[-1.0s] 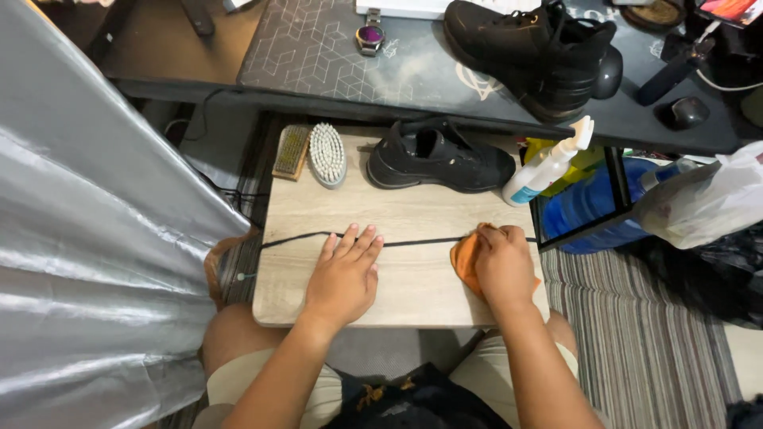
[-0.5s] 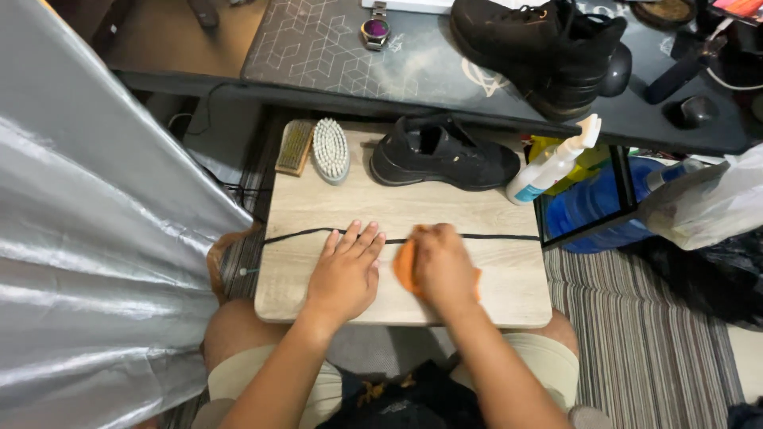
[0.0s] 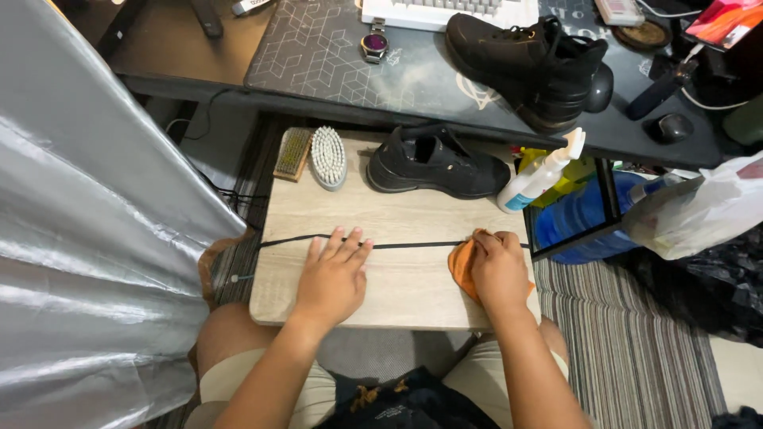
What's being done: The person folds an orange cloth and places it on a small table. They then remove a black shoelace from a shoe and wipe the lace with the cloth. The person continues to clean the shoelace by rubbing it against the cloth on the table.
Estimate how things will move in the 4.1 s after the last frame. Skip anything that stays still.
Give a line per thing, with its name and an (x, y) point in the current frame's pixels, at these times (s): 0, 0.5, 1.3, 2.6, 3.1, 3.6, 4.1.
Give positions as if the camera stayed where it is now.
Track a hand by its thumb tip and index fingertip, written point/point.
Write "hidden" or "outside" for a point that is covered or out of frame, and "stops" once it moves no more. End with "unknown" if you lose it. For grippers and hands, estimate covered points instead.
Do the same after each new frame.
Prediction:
orange cloth: (469, 265) (415, 276) (462, 264) (463, 259) (413, 272) (439, 263) (462, 261)
left hand: (362, 272)/(370, 242) (317, 260)/(312, 233) (389, 280)/(397, 247) stops
right hand: (479, 243)/(477, 234) (423, 250)/(418, 244) (477, 242)/(471, 234) (478, 242)/(469, 231) (420, 252)/(415, 240) (456, 245)/(445, 234) (474, 240)/(469, 231)

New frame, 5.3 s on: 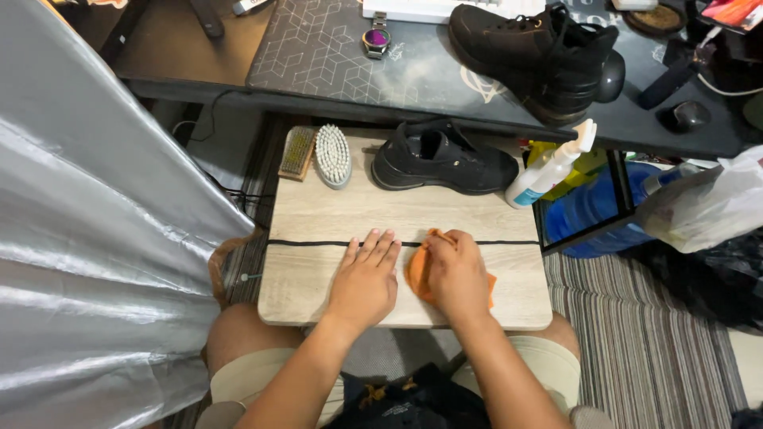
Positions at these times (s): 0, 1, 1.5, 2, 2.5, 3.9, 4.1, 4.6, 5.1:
orange cloth: (423, 269) (414, 271) (496, 262) (423, 260) (493, 264) (470, 264) (482, 263) (426, 271) (464, 259)
right hand: (437, 252)/(431, 239) (434, 252)/(423, 239) (513, 240)/(508, 232) (418, 246)/(421, 239) (507, 243)/(505, 234) (485, 247)/(477, 237) (500, 242)/(497, 233) (434, 250)/(427, 237) (478, 238)/(472, 230)

